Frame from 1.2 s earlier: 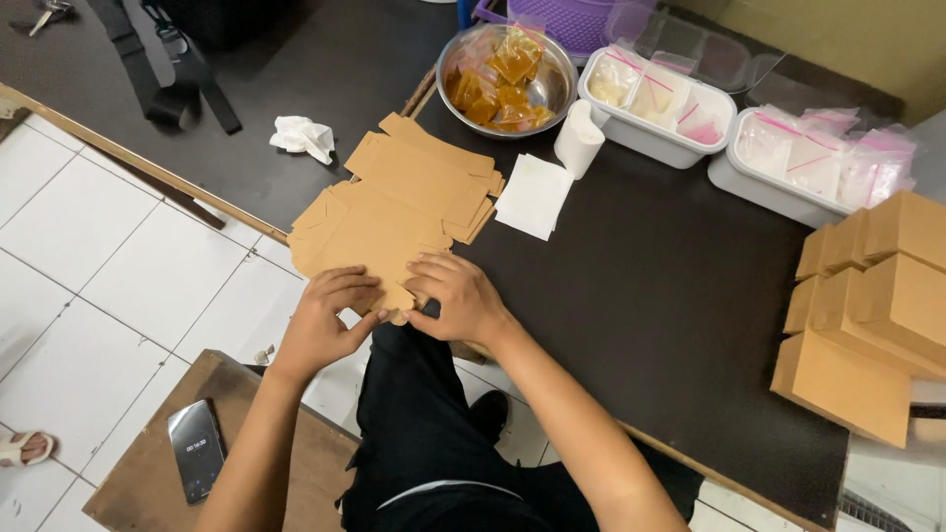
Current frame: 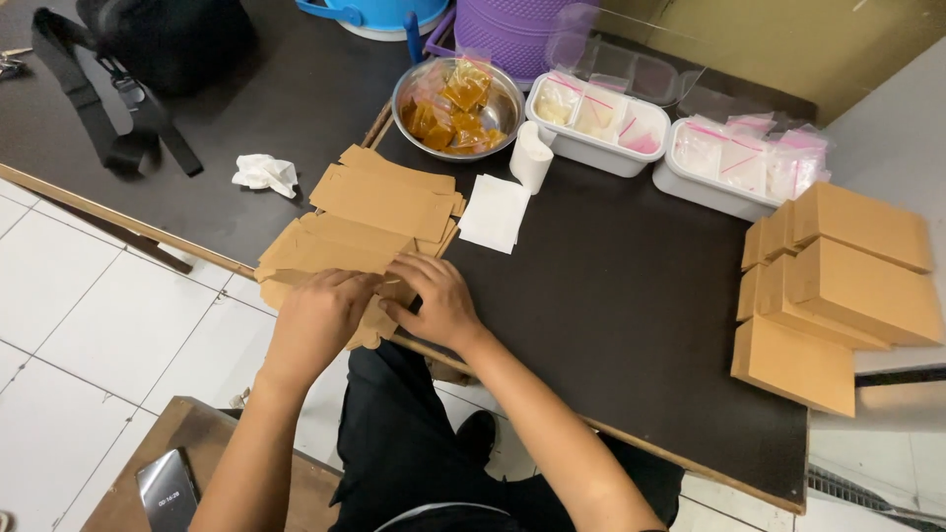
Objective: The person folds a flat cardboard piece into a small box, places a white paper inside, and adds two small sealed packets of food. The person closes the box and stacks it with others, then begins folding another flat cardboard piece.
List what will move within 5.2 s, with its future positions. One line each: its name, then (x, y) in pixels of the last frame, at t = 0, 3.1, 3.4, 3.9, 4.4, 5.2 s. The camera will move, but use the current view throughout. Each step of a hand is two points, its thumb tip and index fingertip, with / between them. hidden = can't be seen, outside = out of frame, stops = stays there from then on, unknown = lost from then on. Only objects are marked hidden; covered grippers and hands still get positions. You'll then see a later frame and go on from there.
flat brown cardboard box blank: (364, 244) (595, 303) (598, 305) (602, 297) (598, 303) (597, 303)
left hand: (371, 287)/(377, 287) outside (634, 228)/(630, 179) (587, 220)/(583, 214) (598, 219)/(596, 211) (571, 223)/(586, 226)
right hand: (383, 305)/(387, 263) (652, 260)/(665, 237) (652, 261)/(665, 241) (691, 242)/(710, 230) (674, 249)/(684, 227) (657, 259)/(651, 254)

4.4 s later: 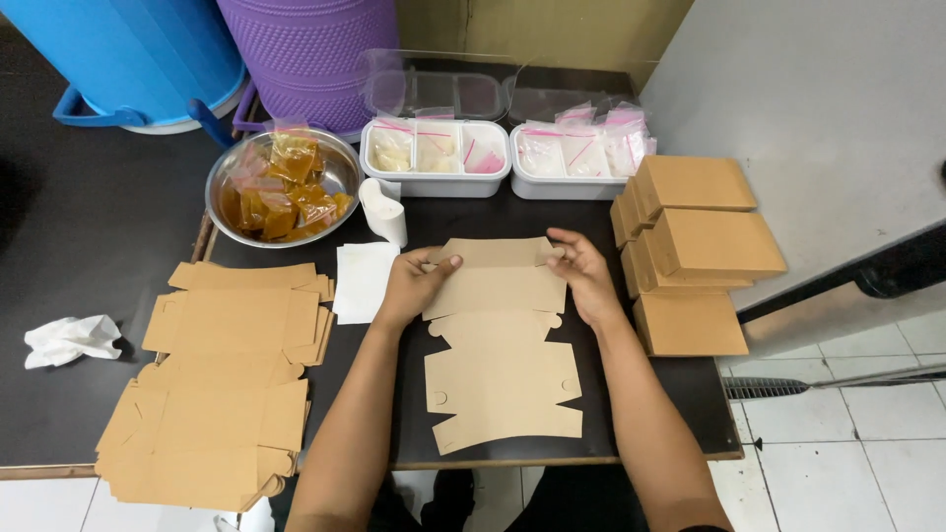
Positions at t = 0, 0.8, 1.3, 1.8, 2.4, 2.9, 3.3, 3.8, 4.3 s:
flat brown cardboard box blank: (501, 338) (501, 338) (504, 338) (502, 336) (501, 338) (502, 336) (503, 338) (491, 366) (498, 374)
left hand: (467, 261)/(464, 252) (447, 268)/(462, 266) (472, 288)/(481, 277) (486, 305)/(485, 270) (490, 294)/(478, 265) (510, 298)/(479, 265) (473, 287)/(467, 260) (465, 298)/(461, 268) (475, 292)/(469, 279)
right hand: (552, 258)/(553, 232) (540, 272)/(532, 270) (545, 279)/(531, 275) (488, 309)/(486, 268) (486, 304)/(485, 266) (495, 299)/(505, 261) (513, 281)/(519, 255) (531, 308)/(536, 293) (534, 305)/(537, 300)

